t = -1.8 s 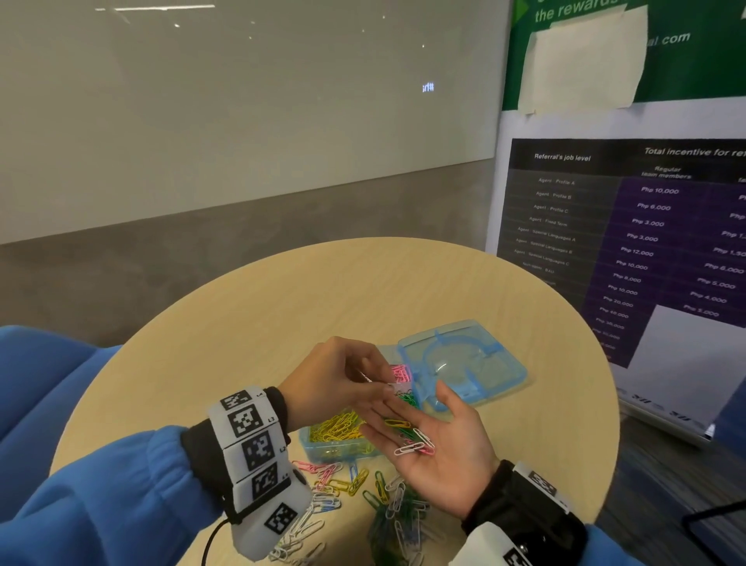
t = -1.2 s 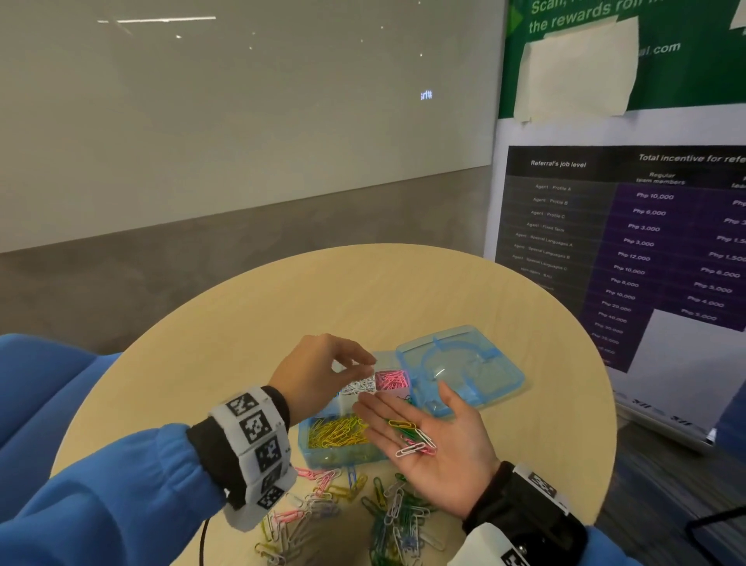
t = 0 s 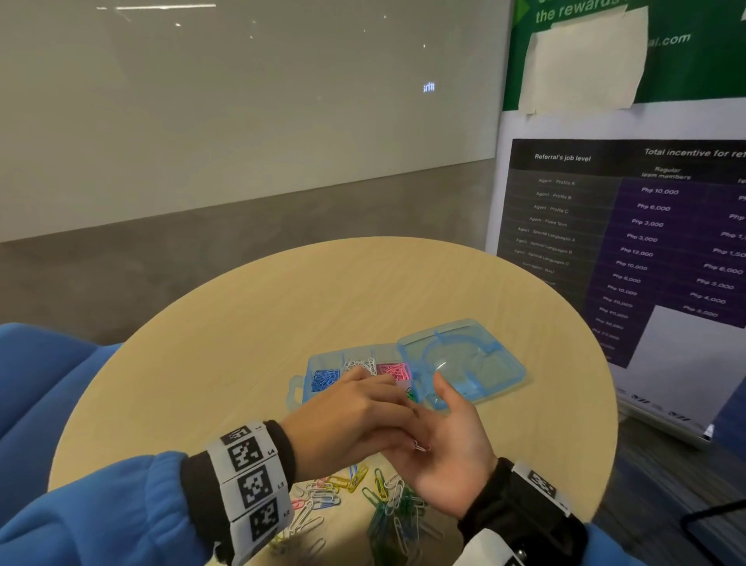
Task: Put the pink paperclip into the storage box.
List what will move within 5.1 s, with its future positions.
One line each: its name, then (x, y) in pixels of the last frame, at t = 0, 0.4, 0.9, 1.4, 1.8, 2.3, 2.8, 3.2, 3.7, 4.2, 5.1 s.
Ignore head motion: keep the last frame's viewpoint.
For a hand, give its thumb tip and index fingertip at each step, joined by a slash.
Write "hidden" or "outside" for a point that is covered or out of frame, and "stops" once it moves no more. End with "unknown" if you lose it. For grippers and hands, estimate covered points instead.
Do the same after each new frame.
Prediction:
pink paperclip: (422, 440) (420, 438) (415, 432) (411, 426) (427, 408) (467, 388) (438, 405) (415, 431) (416, 343) hidden hidden
yellow paperclip: hidden (402, 416) (399, 411) (412, 401) (423, 394) (458, 371) (424, 391) hidden hidden hidden hidden
green paperclip: (413, 427) (414, 424) (415, 417) (410, 413) (413, 368) hidden hidden hidden hidden hidden hidden
left hand: (417, 436)/(424, 441) (364, 342)/(370, 347) (431, 429)/(424, 412) (406, 409)/(409, 408) (401, 366)/(405, 372) (416, 372)/(397, 379) (421, 397)/(415, 389) (397, 422)/(395, 419) (346, 388)/(344, 389) (294, 510)/(295, 492) (366, 528)/(379, 514)
right hand: (433, 371)/(368, 386) (439, 376)/(381, 397) (448, 367)/(380, 384) (443, 362)/(370, 387) (461, 357)/(405, 374) (493, 342)/(437, 356) (458, 346)/(393, 372) (429, 365)/(367, 398) (431, 287)/(404, 313) (398, 462)/(391, 439) (392, 485)/(399, 479)

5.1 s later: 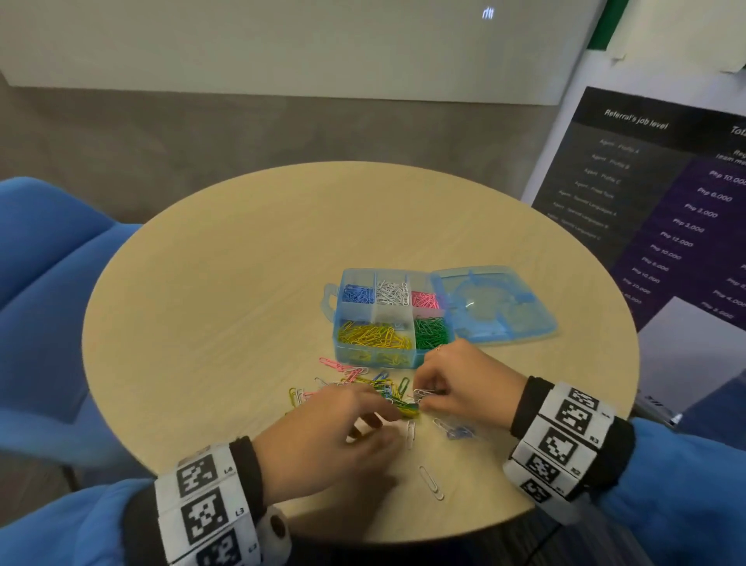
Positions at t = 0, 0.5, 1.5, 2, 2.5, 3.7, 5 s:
bunch of white and green paperclips: (422, 394) (385, 368) (396, 372) (395, 371) (391, 369) (378, 364) (384, 336)
left hand: (396, 427)/(406, 418) (381, 330)/(432, 354) (385, 340)/(422, 351) (387, 340)/(429, 351) (371, 336)/(418, 348) (345, 320)/(397, 328) (390, 347)/(413, 334)
right hand: (416, 398)/(422, 395) (390, 375)/(380, 354) (410, 352)/(408, 355) (428, 326)/(426, 328) (414, 362)/(417, 357) (371, 373)/(359, 354) (379, 321)/(380, 322)

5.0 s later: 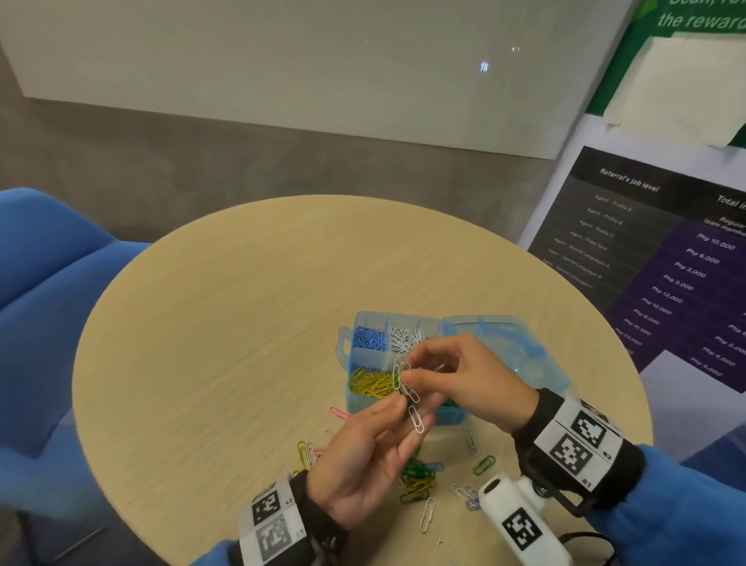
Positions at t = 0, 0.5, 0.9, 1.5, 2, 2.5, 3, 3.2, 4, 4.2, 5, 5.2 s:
bunch of white and green paperclips: (407, 393) (405, 409) (381, 397) (364, 378) (321, 379) (318, 388) (316, 392) (316, 392) (318, 391) (319, 391) hidden hidden
left hand: (414, 406)/(437, 393) (409, 403)/(428, 394) (377, 382)/(395, 370) (369, 378)/(385, 359) (319, 374)/(325, 375) (315, 382)/(312, 393) (312, 387)/(311, 393) (313, 388)/(313, 390) (317, 389)/(317, 390) (318, 389)/(318, 390) (432, 350)/(449, 372) (441, 350)/(445, 371)
right hand: (401, 376)/(402, 376) (413, 342)/(413, 346) (390, 358)/(415, 359) (395, 345)/(405, 349) (366, 369)/(366, 362) (357, 376)/(368, 369) (358, 381)/(361, 370) (363, 376)/(366, 370) (416, 322)/(422, 319) (414, 321)/(420, 319) (454, 359)/(440, 335) (485, 343)/(475, 335)

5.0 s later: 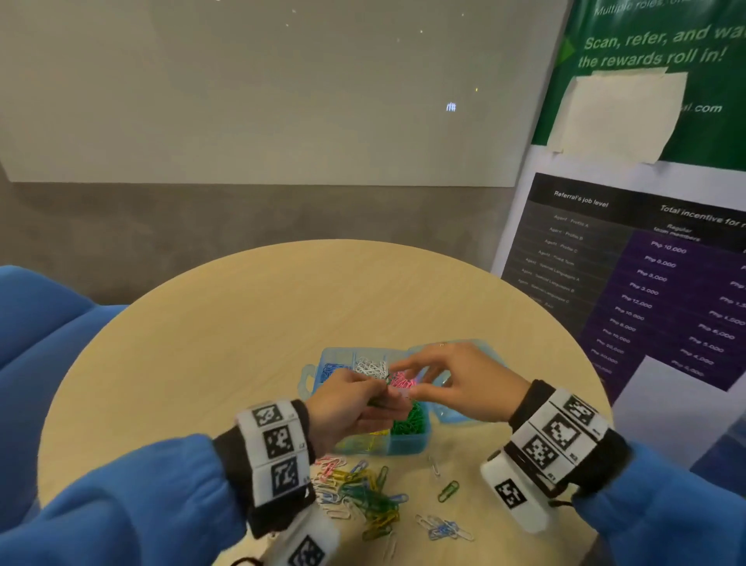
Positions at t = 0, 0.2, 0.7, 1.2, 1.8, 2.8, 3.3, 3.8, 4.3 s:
bunch of green, blue and white paperclips: hidden hidden hidden hidden hidden (380, 444) (385, 421) (374, 375) (354, 381)
left hand: (386, 381)/(405, 400) (398, 380)/(404, 400) (405, 400)/(405, 399) (333, 410)/(345, 388) (308, 538)/(332, 480) (340, 413)/(364, 459) (388, 400)/(412, 397) (369, 363)/(404, 364) (339, 354)/(379, 356)
right hand: (405, 387)/(392, 365) (432, 368)/(424, 361) (475, 385)/(463, 377) (461, 445)/(453, 424) (413, 548)/(403, 474) (374, 447)/(374, 441) (397, 404)/(382, 397) (401, 343)/(392, 339) (404, 360)/(400, 362)

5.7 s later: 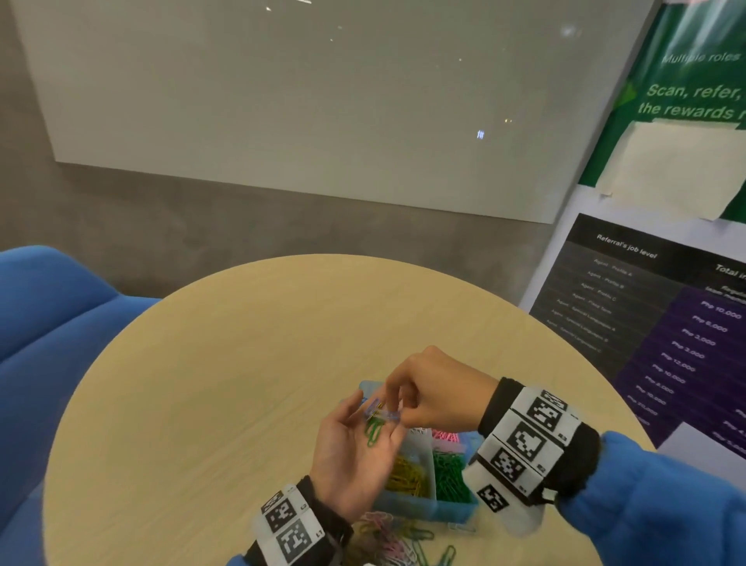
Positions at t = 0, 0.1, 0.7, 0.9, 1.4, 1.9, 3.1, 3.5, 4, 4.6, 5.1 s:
bunch of green, blue and white paperclips: (374, 422) (370, 423) (343, 402) (349, 399) (343, 402) (395, 445) (361, 401) (376, 408) (401, 405) hidden hidden
left hand: (369, 395)/(398, 390) (366, 392)/(391, 383) (304, 371)/(359, 365) (304, 373)/(371, 371) (313, 375)/(369, 375) (380, 394)/(444, 415) (337, 381)/(380, 379) (353, 384)/(409, 391) (322, 377)/(347, 356) (325, 372)/(358, 351) outside/(346, 508)
right hand: (400, 409)/(386, 410) (391, 402)/(369, 404) (370, 367)/(373, 361) (341, 419)/(351, 401) (427, 405)/(420, 402) (399, 449)/(400, 444) (399, 383)/(392, 368) (378, 407)/(374, 404) (402, 408)/(407, 410) (437, 410)/(431, 411) outside/(458, 520)

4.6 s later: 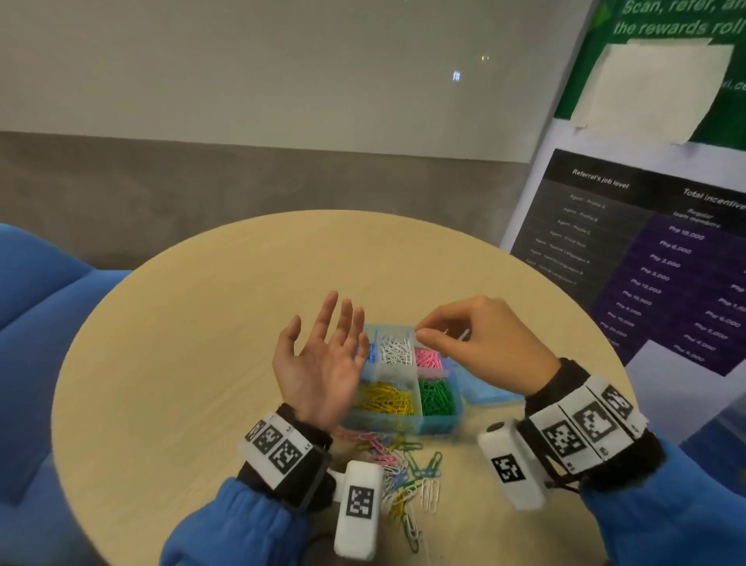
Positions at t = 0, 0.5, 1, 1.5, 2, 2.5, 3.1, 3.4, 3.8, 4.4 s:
bunch of white, yellow and blue paperclips: hidden (389, 481) (391, 471) (390, 452) (396, 419) (420, 384) (416, 377) (400, 370) (401, 373) (320, 337)
left hand: (310, 315)/(340, 295) (349, 486)/(341, 432) (369, 475)/(376, 457) (364, 428)/(371, 437) (396, 383)/(441, 398) (426, 367)/(456, 365) (413, 353)/(441, 348) (393, 345)/(421, 335) (395, 350)/(425, 344) (305, 328)/(324, 305)
right hand: (417, 338)/(413, 340) outside/(443, 432) (378, 497)/(378, 456) (394, 454)/(393, 437) (405, 425)/(398, 393) (439, 383)/(433, 377) (439, 371)/(435, 366) (458, 356)/(455, 358) (414, 361)/(407, 356) (363, 306)/(362, 307)

